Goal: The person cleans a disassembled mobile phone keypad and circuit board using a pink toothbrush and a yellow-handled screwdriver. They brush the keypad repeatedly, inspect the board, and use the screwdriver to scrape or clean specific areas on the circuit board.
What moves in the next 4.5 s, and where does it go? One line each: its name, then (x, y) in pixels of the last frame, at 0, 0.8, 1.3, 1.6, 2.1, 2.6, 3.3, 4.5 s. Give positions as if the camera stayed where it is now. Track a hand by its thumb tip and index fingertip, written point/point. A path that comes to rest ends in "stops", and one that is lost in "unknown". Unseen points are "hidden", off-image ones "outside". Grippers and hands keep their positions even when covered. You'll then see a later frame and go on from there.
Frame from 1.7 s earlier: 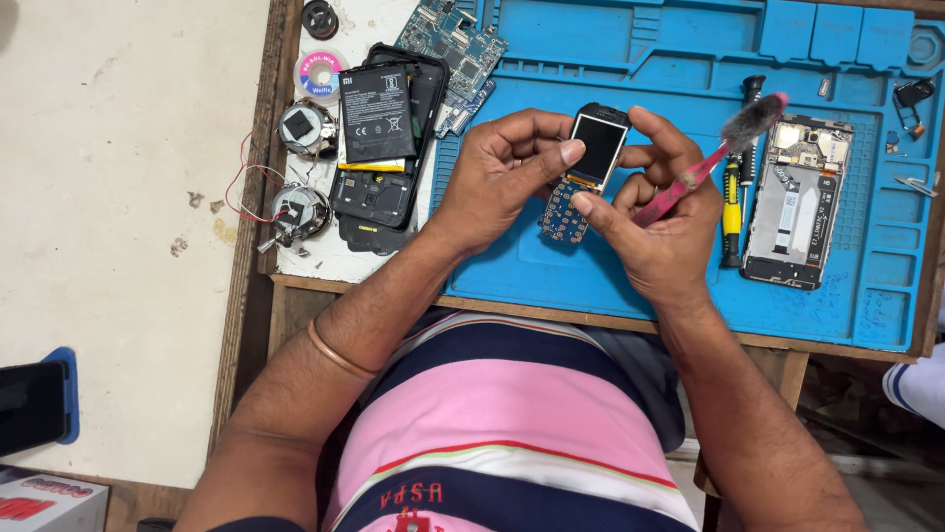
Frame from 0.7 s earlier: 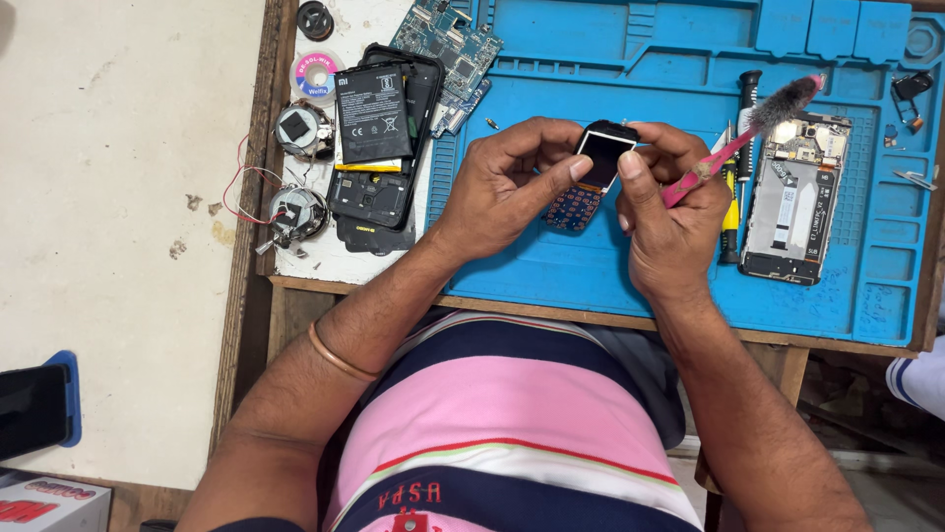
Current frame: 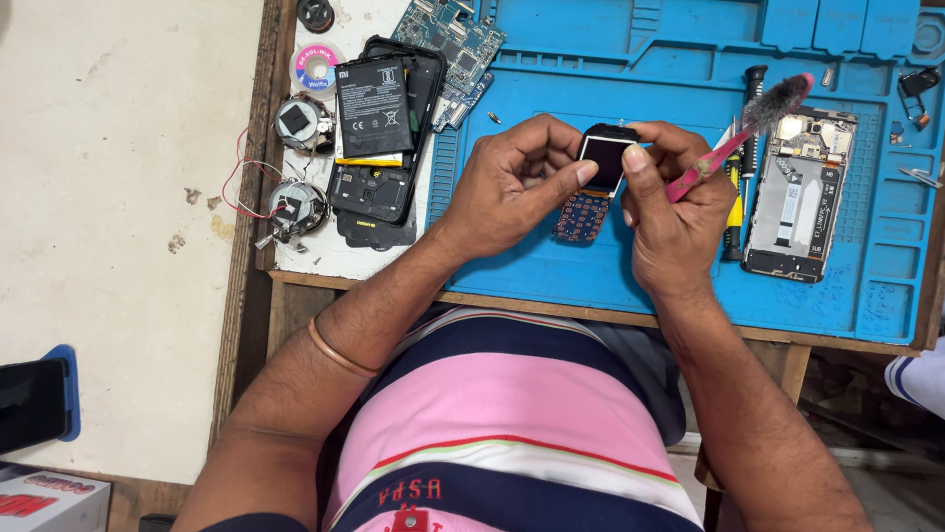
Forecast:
keypad phone circuit board with screen: (595, 185) (571, 148) (573, 148) (573, 149) (572, 151) (572, 155) (572, 155) (578, 169)
pink toothbrush: (731, 146) (712, 139) stops
left hand: (586, 171)/(588, 156) (556, 119)/(561, 116) (558, 122)/(562, 120) (560, 123)/(561, 120) (557, 124)/(560, 119) (559, 127)/(561, 119) (560, 128)/(562, 120) (569, 144)/(568, 136)
right hand: (634, 153)/(633, 134) (606, 163)/(606, 138) (594, 173)/(603, 141) (595, 176)/(602, 141) (598, 171)/(601, 143) (602, 168)/(600, 146) (603, 168)/(602, 145) (606, 163)/(606, 153)

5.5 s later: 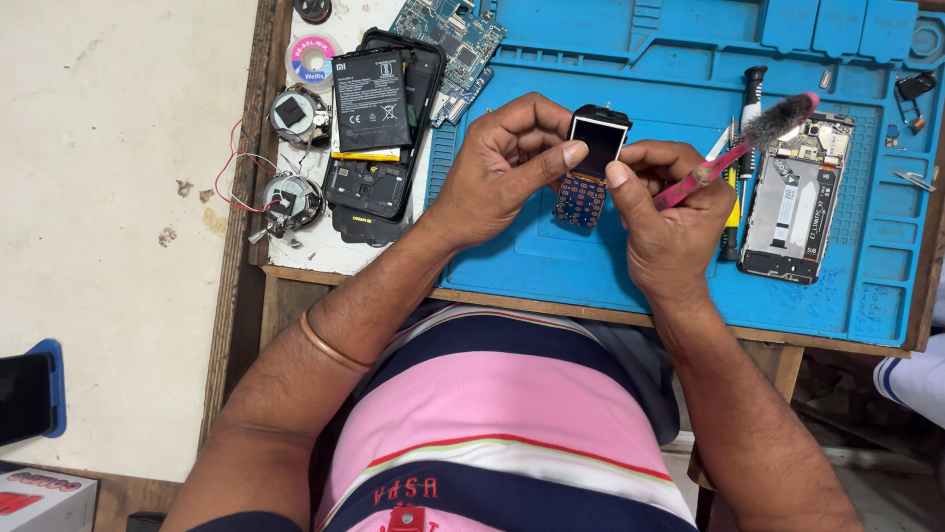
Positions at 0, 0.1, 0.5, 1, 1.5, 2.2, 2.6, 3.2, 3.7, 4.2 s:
keypad phone circuit board with screen: (589, 167) (590, 166) (585, 168) (594, 183) (597, 180) (594, 177) (593, 179) (576, 167) (564, 160) (567, 169)
pink toothbrush: (725, 160) (724, 159) (716, 142) (714, 129) (718, 128) (721, 140) (718, 138) (698, 128) (671, 188) (639, 208)
left hand: (575, 151)/(576, 141) (576, 153)/(577, 142) (576, 150)/(577, 139) (582, 155)/(582, 152) (569, 126)/(588, 138) (582, 160)/(585, 154) (582, 160)/(582, 157) (573, 145)/(560, 143) (560, 136)/(546, 132) (567, 147)/(557, 143)
right hand: (615, 168)/(623, 156) (616, 168)/(622, 159) (609, 166)/(614, 153) (619, 165)/(618, 164) (623, 163)/(624, 161) (614, 166)/(621, 161) (613, 167)/(619, 163) (633, 145)/(617, 135) (670, 186)/(677, 175) (636, 218)/(638, 198)

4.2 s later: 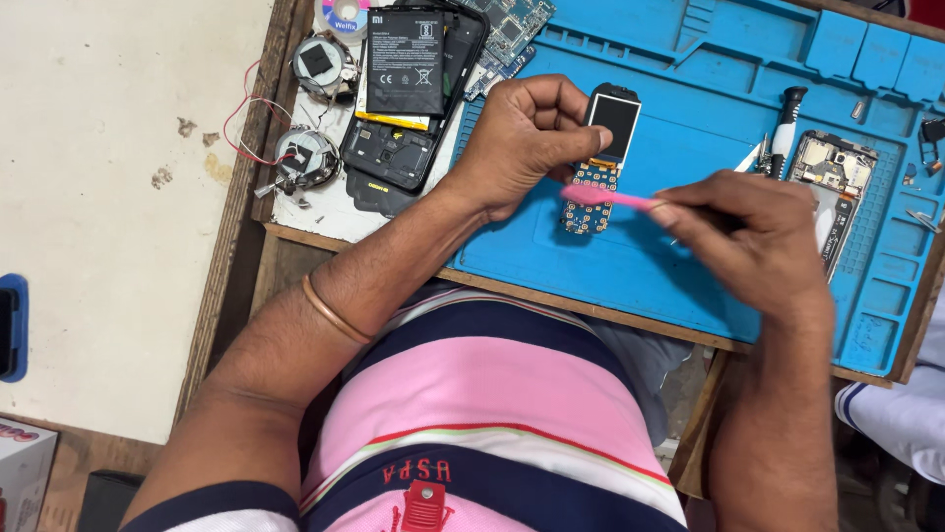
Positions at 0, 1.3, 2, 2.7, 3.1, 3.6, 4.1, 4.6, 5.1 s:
keypad phone circuit board with screen: (601, 160) (603, 156) (599, 154) (601, 157) (599, 147) (603, 130) (623, 157) (633, 159) (636, 146)
pink toothbrush: (664, 207) (678, 187) (679, 229) (661, 214) (689, 210) (748, 144) (709, 136) (714, 131) (729, 101)
left hand: (604, 138)/(593, 132) (604, 134)/(592, 126) (601, 131)/(590, 123) (603, 136)/(590, 126) (599, 123)/(589, 114) (595, 104)/(592, 99) (624, 139)/(616, 129) (635, 142)/(630, 128) (638, 127)/(647, 67)
right hand: (661, 216)/(665, 198) (674, 190)/(690, 177) (677, 233)/(680, 215) (660, 222)/(665, 200) (689, 217)/(694, 197) (727, 155)/(718, 134) (672, 161)/(651, 152) (669, 156)/(656, 158) (675, 140)/(670, 141)

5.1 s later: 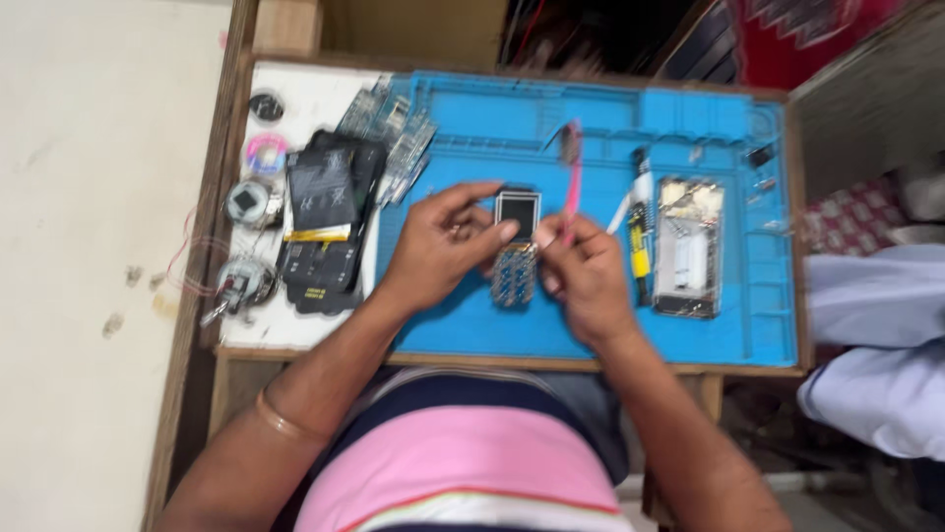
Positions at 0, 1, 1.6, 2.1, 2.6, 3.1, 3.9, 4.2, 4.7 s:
left hand: (509, 232)/(507, 190) (506, 222)/(515, 196) (502, 214)/(520, 201) (498, 214)/(519, 215) (495, 220)/(513, 231) (495, 217)/(515, 222) (501, 227)/(514, 226) (497, 222)/(505, 228) (497, 227)/(503, 231)
right hand: (542, 237)/(541, 238) (545, 225)/(536, 225) (541, 226)/(532, 223) (539, 227)/(532, 225) (535, 229)/(527, 229) (532, 229)/(525, 227) (525, 231)/(524, 228) (521, 235)/(520, 228) (521, 239)/(524, 231)

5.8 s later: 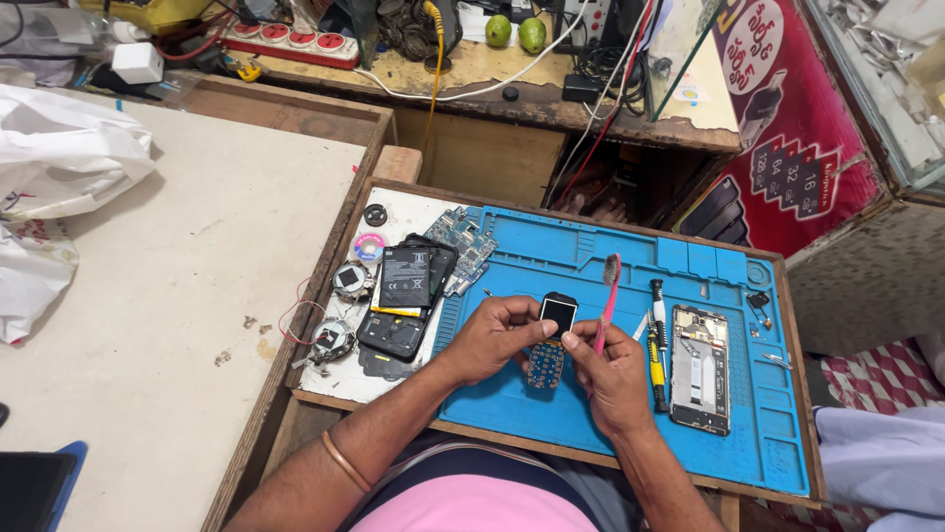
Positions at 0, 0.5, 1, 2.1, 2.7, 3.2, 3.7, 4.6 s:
left hand: (551, 326)/(554, 332) (550, 325)/(560, 320) (543, 320)/(547, 314) (552, 334)/(554, 334) stops

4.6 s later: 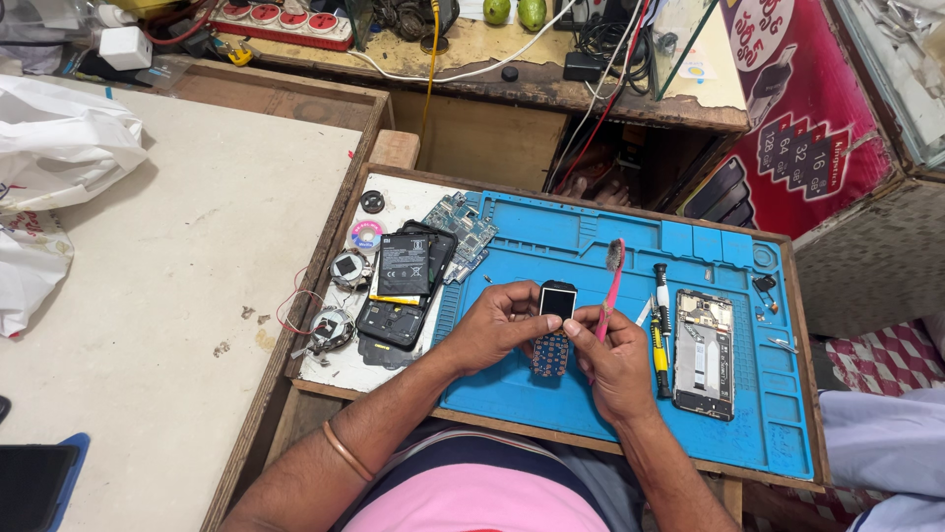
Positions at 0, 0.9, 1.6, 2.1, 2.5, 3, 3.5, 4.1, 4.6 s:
keypad phone circuit board with screen: (554, 328) (548, 304) (549, 302) (551, 294) (548, 293) (519, 281) (523, 289) (529, 297) (535, 303)
pink toothbrush: (610, 300) (603, 305) (630, 307) (605, 336) (571, 356) (582, 310) (563, 342) stops
yellow-handled screwdriver: (660, 356) (660, 356) (660, 356) (660, 356) (660, 356) (661, 360) (662, 364) (627, 344) (620, 347)
left hand: (553, 322)/(561, 313) (539, 293)/(545, 295) (538, 299)/(538, 284) (539, 299)/(533, 260) (538, 298)/(540, 288) (512, 277)/(516, 269) (518, 286)/(522, 278) (523, 292)/(529, 280) (530, 298)/(538, 290)
right hand: (570, 327)/(570, 322) (563, 334)/(565, 318) (591, 324)/(591, 311) (580, 337)/(580, 321) (567, 348)/(563, 327) (609, 321)/(619, 297) (662, 383)/(685, 378) (618, 353)/(628, 344) (613, 345)/(612, 334)

